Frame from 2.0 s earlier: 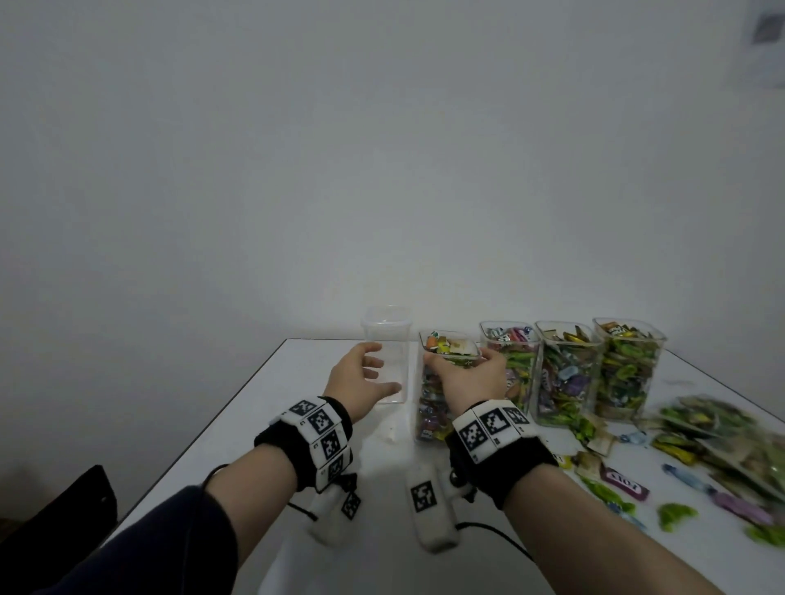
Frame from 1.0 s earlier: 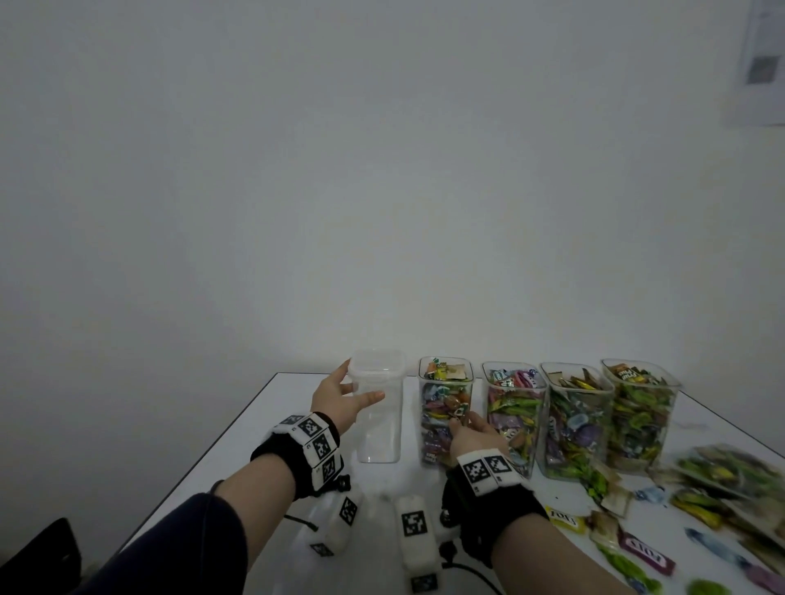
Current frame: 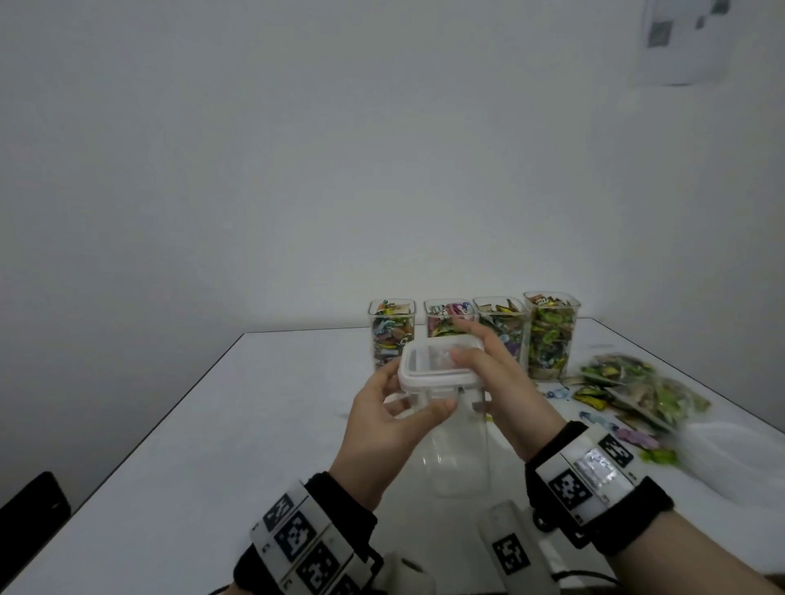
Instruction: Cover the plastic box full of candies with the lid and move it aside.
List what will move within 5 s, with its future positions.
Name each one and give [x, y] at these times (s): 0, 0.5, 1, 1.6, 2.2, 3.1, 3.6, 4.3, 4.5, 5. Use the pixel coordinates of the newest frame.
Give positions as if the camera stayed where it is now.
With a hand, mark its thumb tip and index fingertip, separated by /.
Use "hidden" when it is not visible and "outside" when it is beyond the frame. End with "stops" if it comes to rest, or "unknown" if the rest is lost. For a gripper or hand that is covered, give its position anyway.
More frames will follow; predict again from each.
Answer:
tall clear plastic box: [450, 427] [458, 435] [460, 435] [458, 434] [460, 436] [451, 448] [451, 445] [452, 444] [454, 445] [465, 451]
translucent white box lid: [443, 361] [457, 370] [458, 371] [458, 370] [460, 372] [448, 380] [447, 379] [448, 377] [449, 379] [469, 386]
left hand: [446, 400]/[424, 358] [450, 385]/[429, 372] [462, 391]/[433, 379] [455, 389]/[430, 350] [450, 385]/[434, 356] [434, 369]/[421, 355] [454, 396]/[402, 340] [452, 395]/[419, 356] [454, 396]/[426, 356] [488, 461]/[433, 358]
right hand: [450, 350]/[446, 319] [469, 376]/[454, 349] [470, 374]/[454, 349] [477, 363]/[482, 345] [474, 370]/[465, 347] [453, 379]/[453, 358] [452, 376]/[452, 355] [466, 373]/[474, 346] [469, 382]/[466, 347] [484, 402]/[465, 351]

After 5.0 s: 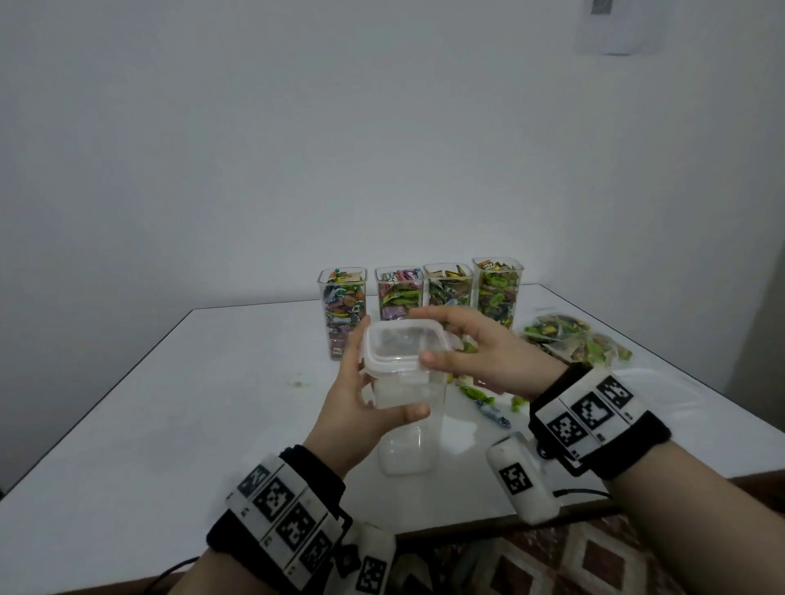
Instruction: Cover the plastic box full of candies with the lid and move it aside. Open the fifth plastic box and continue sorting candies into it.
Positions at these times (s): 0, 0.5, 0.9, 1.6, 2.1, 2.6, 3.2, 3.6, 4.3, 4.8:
tall clear plastic box: [406, 405] [488, 393] [504, 379] [497, 372] [404, 351] [371, 349] [371, 347] [370, 348] [328, 348] [293, 348]
translucent white box lid: [406, 342] [508, 292] [643, 334] [651, 378] hidden hidden hidden [658, 378] stops
left hand: [428, 413]/[377, 320] [511, 402]/[477, 345] [529, 385]/[491, 328] [518, 377]/[479, 323] [423, 350]/[388, 312] [388, 350]/[360, 308] [388, 351]/[362, 305] [387, 353]/[362, 310] [342, 352]/[308, 312] [308, 348]/[250, 303]
right hand: [420, 356]/[406, 311] [512, 280]/[509, 282] [657, 321]/[646, 300] [654, 378]/[645, 355] [567, 321]/[563, 311] [539, 332]/[535, 336] [538, 360]/[526, 341] [487, 376]/[489, 375] [531, 366]/[529, 361] [526, 364]/[526, 353]

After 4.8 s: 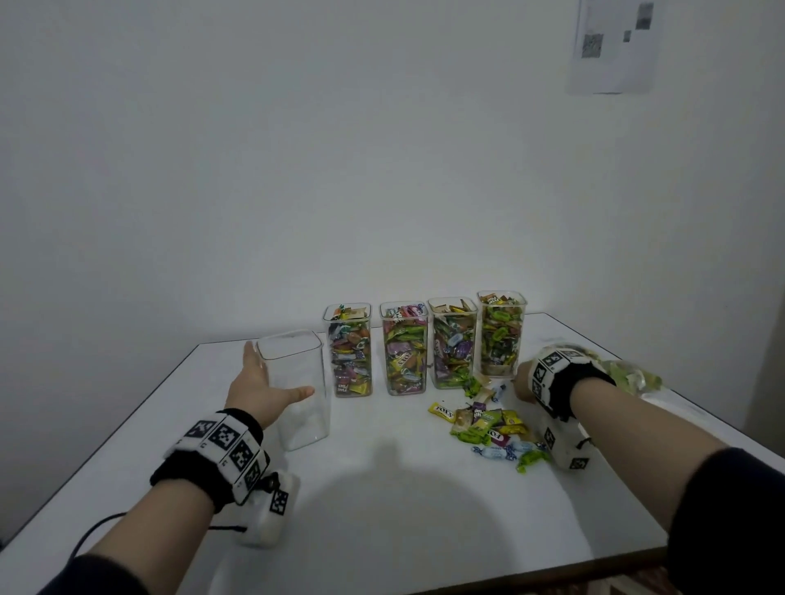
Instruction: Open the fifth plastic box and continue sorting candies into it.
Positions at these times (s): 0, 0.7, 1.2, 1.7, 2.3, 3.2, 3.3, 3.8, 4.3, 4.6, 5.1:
bunch of purple, blue and green candies: hidden hidden hidden hidden hidden [446, 425] [440, 422] [386, 368] [293, 306] [302, 429] [302, 429]
bunch of yellow and green candies: hidden hidden hidden hidden hidden [491, 419] [493, 417] [469, 375] [381, 296] [346, 295] [296, 402]
left hand: [312, 389]/[255, 343] [503, 454]/[502, 402] [501, 448]/[501, 414] [498, 451]/[497, 417] [497, 450]/[491, 414] [455, 433]/[448, 408] [450, 424]/[440, 398] [396, 377]/[378, 352] [302, 312]/[290, 310] [302, 329]/[268, 310] [300, 360]/[254, 334]
right hand: [534, 401]/[534, 388] [567, 409]/[567, 398] [558, 388]/[565, 385] [542, 392]/[546, 392] [521, 424]/[513, 391] [510, 437]/[504, 426] [512, 425]/[516, 427] [471, 382]/[469, 367] [370, 304]/[363, 282] [334, 302]/[329, 287] [299, 335]/[275, 339]

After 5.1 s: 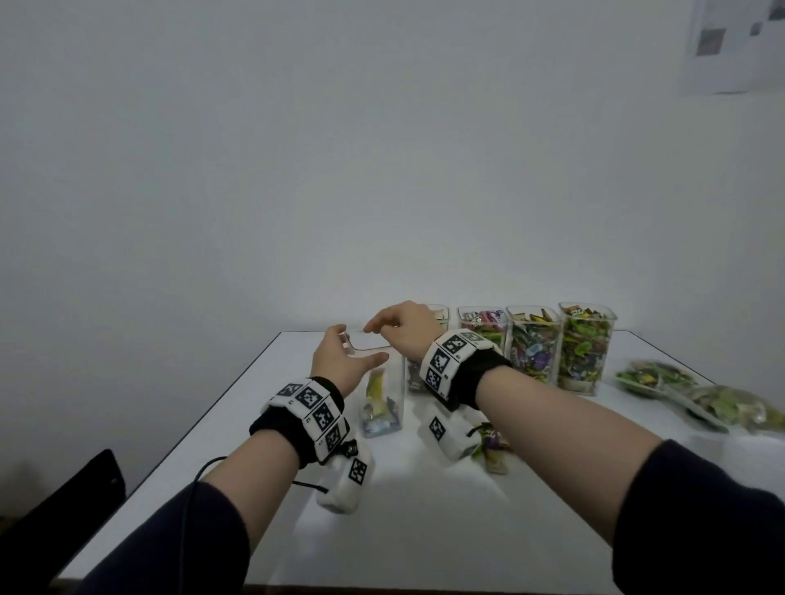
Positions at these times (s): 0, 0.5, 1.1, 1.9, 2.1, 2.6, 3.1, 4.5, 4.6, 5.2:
tall clear plastic box: [378, 384] [380, 378] [380, 378] [380, 378] [380, 378] [380, 378] [380, 378] [379, 382] [379, 383] [391, 372]
bunch of purple and yellow candies: [495, 439] [495, 439] [498, 443] [505, 440] [499, 415] [468, 368] [377, 297] hidden hidden hidden
bunch of green and tan candies: [590, 439] [590, 439] [590, 439] [585, 434] [589, 430] [573, 398] [494, 344] [377, 326] [362, 345] [379, 405]
left hand: [385, 353]/[343, 325] [499, 395]/[494, 363] [516, 472]/[508, 423] [504, 454]/[512, 447] [501, 426]/[509, 416] [473, 379]/[480, 362] [383, 309]/[388, 294] [392, 353]/[351, 327] [389, 355]/[353, 328] [389, 345]/[352, 295]
right hand: [388, 329]/[366, 332] [541, 383]/[528, 384] [593, 493]/[602, 435] [591, 434]/[580, 426] [593, 421]/[580, 421] [566, 382]/[561, 380] [488, 323]/[487, 321] [368, 323]/[361, 319] [358, 335]/[355, 334] [457, 335]/[449, 336]

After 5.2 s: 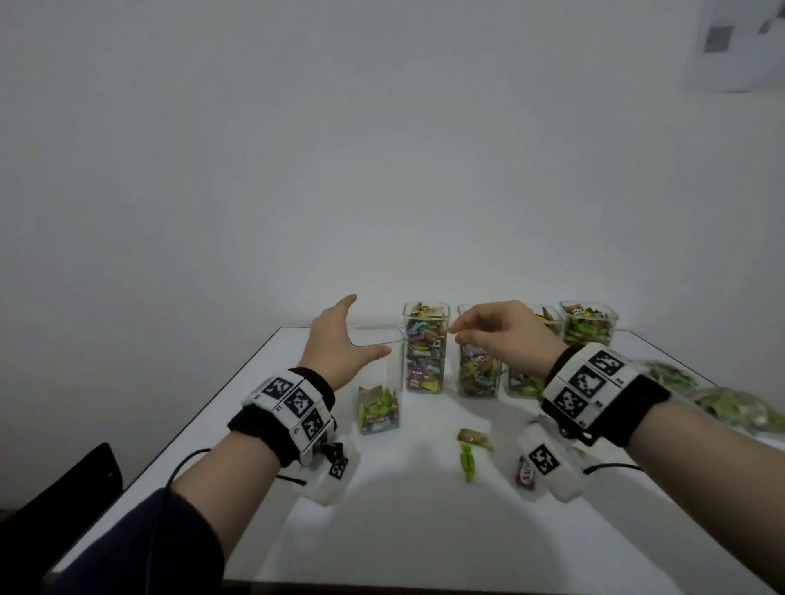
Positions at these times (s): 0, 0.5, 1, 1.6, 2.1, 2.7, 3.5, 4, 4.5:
magenta candy with white label: [525, 472] [525, 472] [525, 472] [536, 472] [526, 448] [449, 365] hidden hidden hidden
green twist-wrapped candy: [467, 461] [467, 461] [487, 475] [511, 492] [509, 471] hidden hidden hidden hidden
bunch of brown and yellow candies: hidden [565, 426] [556, 426] [556, 431] [562, 406] [529, 389] [440, 347] [388, 303] hidden
left hand: [389, 344]/[353, 292] [489, 480]/[489, 435] [543, 489]/[506, 442] [526, 476]/[525, 459] [516, 443]/[517, 436] [441, 373]/[438, 372] [384, 330]/[374, 314] [389, 354]/[350, 321] [383, 359]/[345, 323]
right hand: [458, 334]/[450, 335] [563, 501]/[549, 441] [541, 462]/[560, 411] [555, 447]/[543, 422] [567, 409]/[554, 411] [521, 398]/[513, 389] [425, 358]/[423, 349] [375, 304]/[375, 293] [363, 330]/[362, 336]

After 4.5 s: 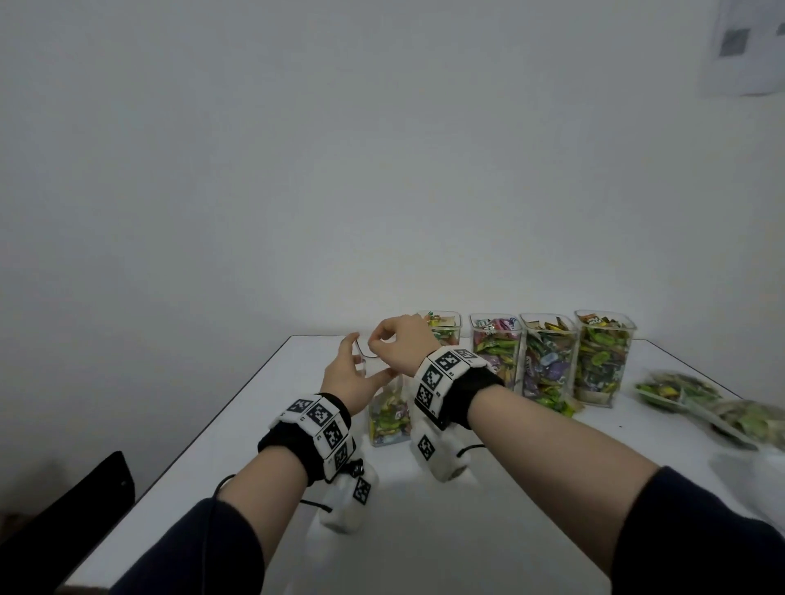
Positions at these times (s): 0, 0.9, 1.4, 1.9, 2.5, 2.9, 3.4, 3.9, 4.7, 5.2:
tall clear plastic box: [386, 394] [382, 390] [352, 383] [347, 381] [340, 363] [340, 363] [340, 363] [344, 381] [420, 408] [523, 418]
bright green wrapped candies: [556, 404] [563, 408] [561, 413] [566, 434] [515, 379] [474, 315] [444, 297] [377, 288] [426, 329] [516, 438]
left hand: [394, 369]/[355, 332] [382, 372]/[344, 333] [350, 371]/[318, 330] [349, 365]/[314, 328] [414, 369]/[411, 339] [409, 395]/[400, 378] [411, 377]/[419, 380] [348, 330]/[336, 310] [420, 378]/[396, 347] [536, 391]/[493, 352]
right hand: [373, 340]/[372, 345] [576, 393]/[569, 381] [563, 407]/[558, 405] [568, 445]/[554, 431] [523, 385]/[505, 376] [480, 329]/[469, 313] [446, 310]/[439, 293] [374, 292]/[373, 287] [432, 334]/[413, 331] [610, 338]/[591, 341]

